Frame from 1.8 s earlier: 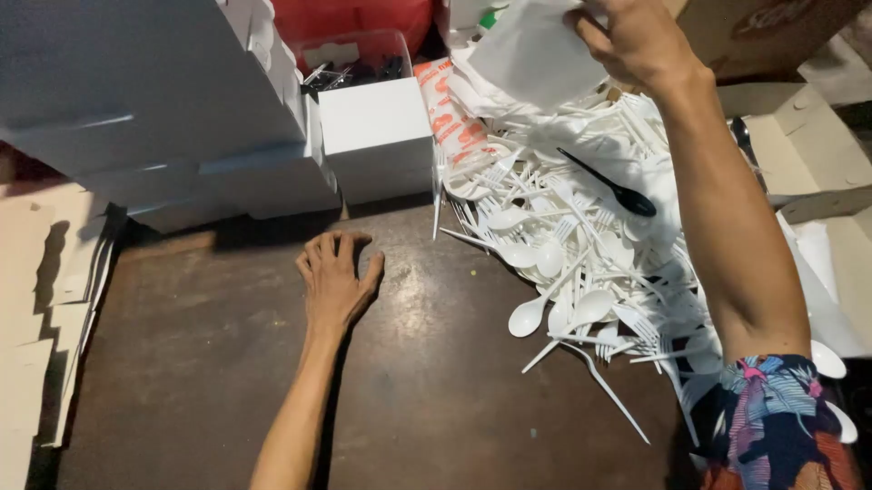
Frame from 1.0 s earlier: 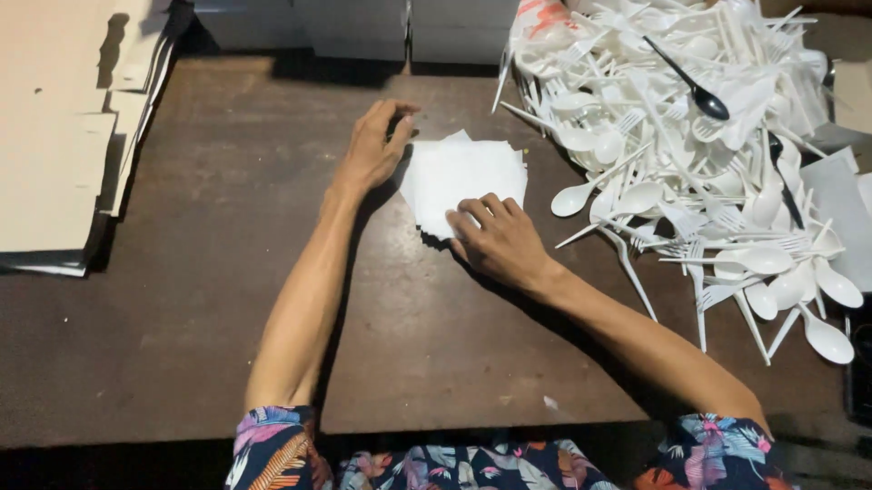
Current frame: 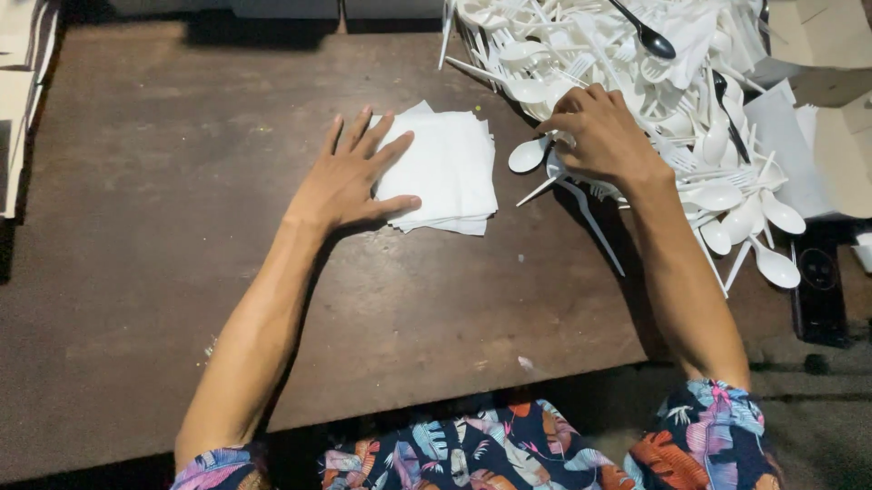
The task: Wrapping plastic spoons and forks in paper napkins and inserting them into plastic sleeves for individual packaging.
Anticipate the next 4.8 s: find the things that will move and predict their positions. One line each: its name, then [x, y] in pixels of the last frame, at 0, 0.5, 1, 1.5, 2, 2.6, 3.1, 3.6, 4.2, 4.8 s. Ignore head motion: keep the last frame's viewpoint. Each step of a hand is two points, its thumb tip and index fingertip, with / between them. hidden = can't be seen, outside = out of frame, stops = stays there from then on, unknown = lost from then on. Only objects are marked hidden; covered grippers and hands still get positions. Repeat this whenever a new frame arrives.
white plastic spoon: hidden hidden hidden hidden outside [583, 31] [568, 27] outside outside outside
left hand: [420, 205]/[413, 133] [425, 200]/[416, 133] [436, 180]/[432, 119] [600, 162]/[613, 126] [596, 157]/[595, 132] [605, 60]/[606, 55] [580, 45]/[584, 81] outside/[547, 30] [538, 14]/[551, 45] [524, 18]/[544, 15]
right hand: [557, 152]/[536, 132] [593, 115]/[602, 93] [612, 105]/[635, 79] [648, 20]/outside [685, 25]/[683, 16] [602, 95]/[594, 111] [554, 130]/[556, 135] outside outside outside

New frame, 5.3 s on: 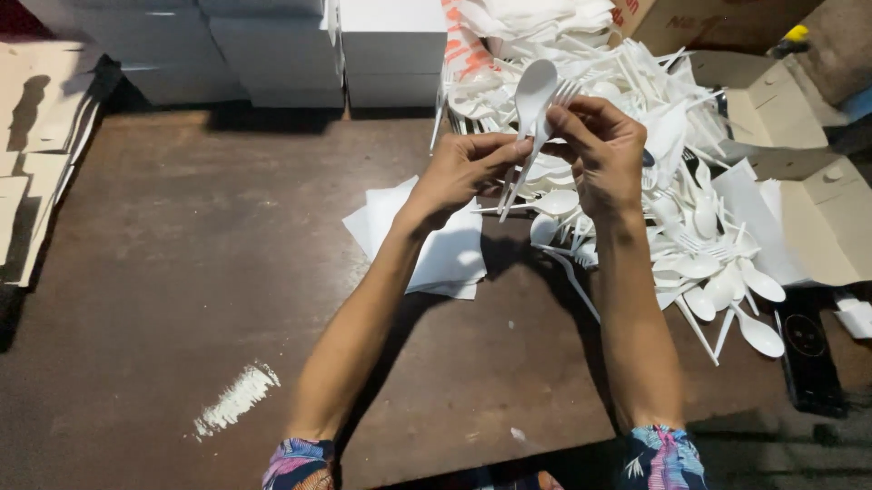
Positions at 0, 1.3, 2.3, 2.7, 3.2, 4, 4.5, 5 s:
single white paper napkin: hidden hidden [417, 233] [414, 231] [415, 207] [384, 230] [410, 290] [411, 260]
white plastic spoon: [525, 129] [454, 142] [453, 163] [460, 159] [473, 164] [446, 172] [448, 177] [456, 177]
white plastic fork: [538, 143] [464, 146] [461, 166] [466, 162] [478, 167] [451, 174] [451, 179] [459, 179]
left hand: [527, 147]/[528, 145] [410, 191]/[405, 170] [380, 193]/[379, 196] [385, 190]/[385, 188] [357, 165]/[368, 178] [341, 192]/[347, 201] [412, 361]/[408, 358] [378, 264]/[384, 265]
right hand: [552, 109]/[562, 101] [455, 183]/[454, 183] [452, 196]/[449, 194] [458, 192]/[454, 190] [470, 197]/[461, 191] [449, 205]/[439, 197] [448, 204]/[444, 205] [457, 199]/[455, 203]

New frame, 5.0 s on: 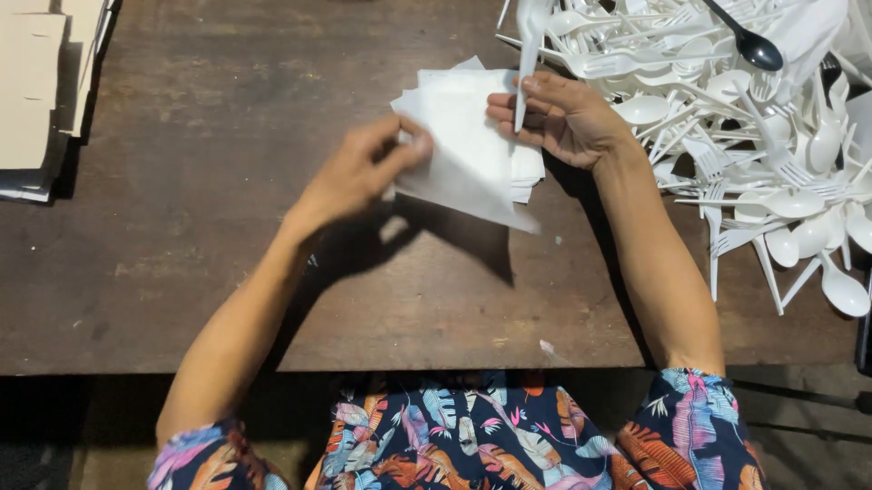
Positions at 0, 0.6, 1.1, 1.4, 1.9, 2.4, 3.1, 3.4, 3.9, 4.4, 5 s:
stack of white paper napkins: [493, 132] [493, 132] [486, 131] [470, 112] [469, 92] stops
single white paper napkin: [461, 150] [452, 140] [443, 148] [417, 163] [420, 196] [409, 204] stops
white plastic spoon: [526, 54] [550, 46] [524, 52] [513, 42] [491, 30] [380, 196] [373, 207] [369, 206] [361, 208] [362, 207] [384, 208]
white plastic fork: [529, 57] [553, 50] [530, 54] [520, 43] [499, 29] [390, 190] [383, 197] [388, 189] [380, 191] [377, 197] [394, 199]
left hand: [425, 145]/[431, 150] [409, 86]/[398, 62] [422, 240]/[429, 177] [404, 271]/[398, 202] [396, 217]/[402, 154] [337, 147]/[347, 121] [375, 191]/[372, 154] [368, 183]/[364, 152] [350, 180]/[353, 178] [351, 180]/[356, 172] [363, 251]/[359, 225]
right hand: [523, 83]/[519, 90] [543, 69]/[535, 75] [517, 80]/[514, 81] [514, 62]/[515, 62] [504, 43]/[508, 48] [441, 215]/[435, 215] [432, 222]/[433, 210] [432, 213]/[437, 198] [427, 216]/[430, 201] [428, 222]/[433, 204] [448, 176]/[450, 162]

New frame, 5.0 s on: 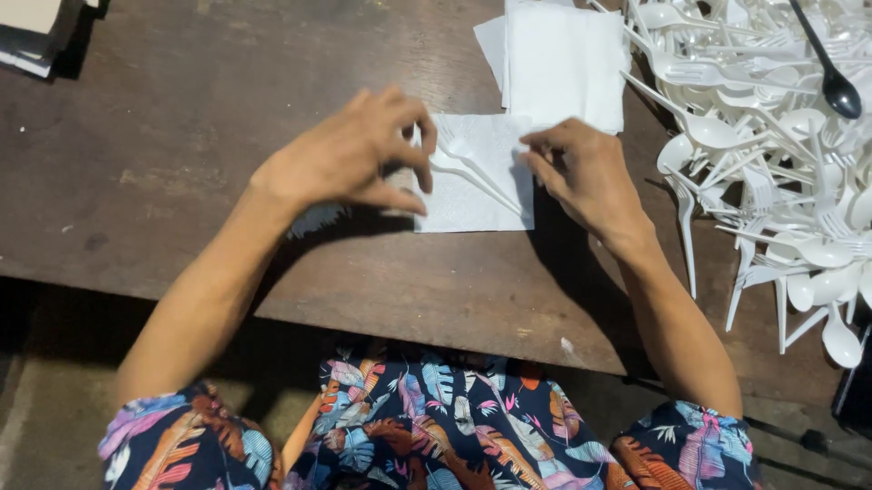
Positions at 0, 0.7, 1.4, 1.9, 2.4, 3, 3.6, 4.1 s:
single white paper napkin: [473, 174] [491, 170] [474, 175] [486, 168] [490, 170] [488, 164] [486, 155] [493, 163]
left hand: [418, 217]/[418, 188] [467, 177]/[458, 170] [423, 257]/[426, 227] [483, 165]/[480, 151] [473, 143]/[477, 144] [472, 139]/[481, 132] [471, 185]/[480, 166] [469, 179]/[468, 170]
right hand: [521, 156]/[524, 141] [529, 136]/[531, 127] [512, 137]/[529, 119] [492, 178]/[491, 167] [510, 170]/[497, 148] [498, 183]/[494, 171] [503, 180]/[499, 166] [524, 128]/[524, 117]

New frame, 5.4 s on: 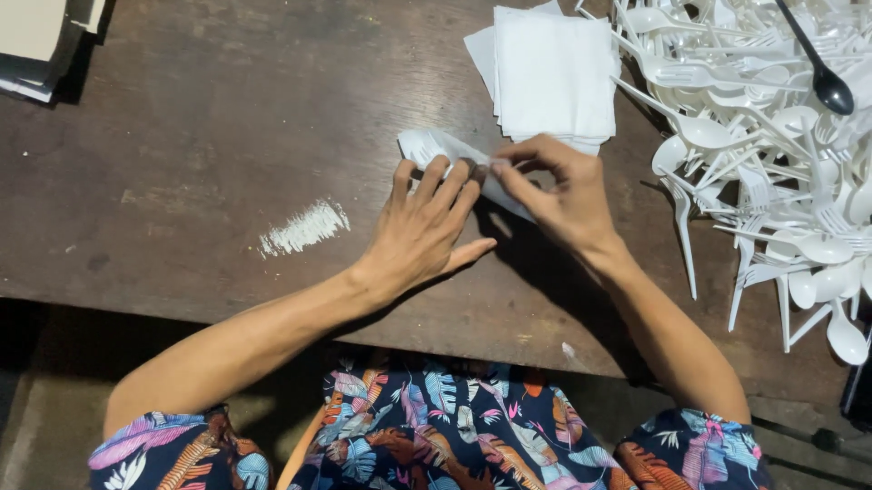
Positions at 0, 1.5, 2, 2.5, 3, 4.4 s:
single white paper napkin: [463, 170] [459, 177] [492, 111] [505, 101] [506, 102] [497, 104]
left hand: [495, 242]/[471, 184] [451, 195]/[436, 194] [489, 141]/[468, 95] [475, 113]/[467, 99] [484, 117]/[482, 103] [497, 122]/[497, 123]
right hand: [497, 173]/[495, 155] [473, 190]/[475, 173] [489, 136]/[496, 118] [496, 129]/[500, 114] [488, 132]/[495, 111] [487, 136]/[511, 104]

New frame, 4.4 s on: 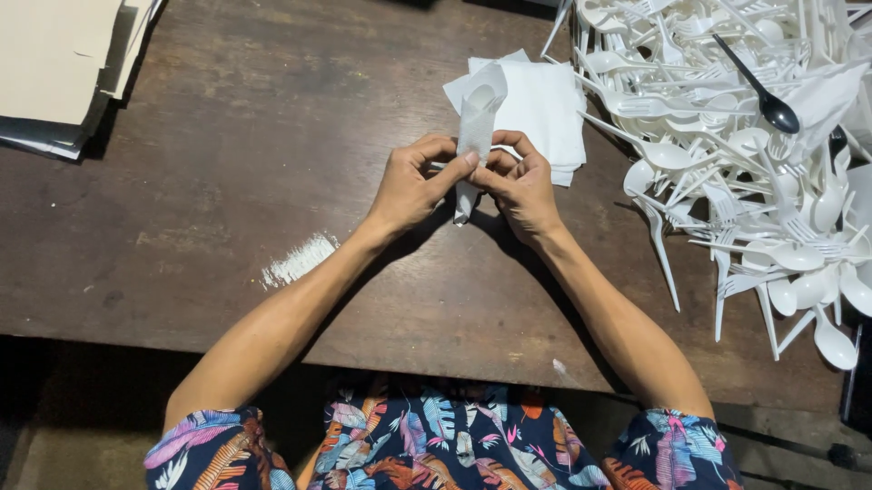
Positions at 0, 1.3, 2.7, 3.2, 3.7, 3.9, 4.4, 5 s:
single white paper napkin: [474, 142] [483, 90] [476, 70] [461, 63] outside outside [330, 65] [284, 16]
orange-printed pack of plastic sleeves: hidden outside hidden hidden outside [388, 27] [382, 89] [344, 53]
left hand: [473, 158]/[474, 159] [491, 99]/[497, 106] [484, 84]/[482, 94] [475, 72]/[476, 84] outside outside/[306, 1] [336, 79]/[326, 103] [294, 29]/[294, 53]
right hand: [467, 170]/[487, 141] [586, 55]/[582, 48] unknown

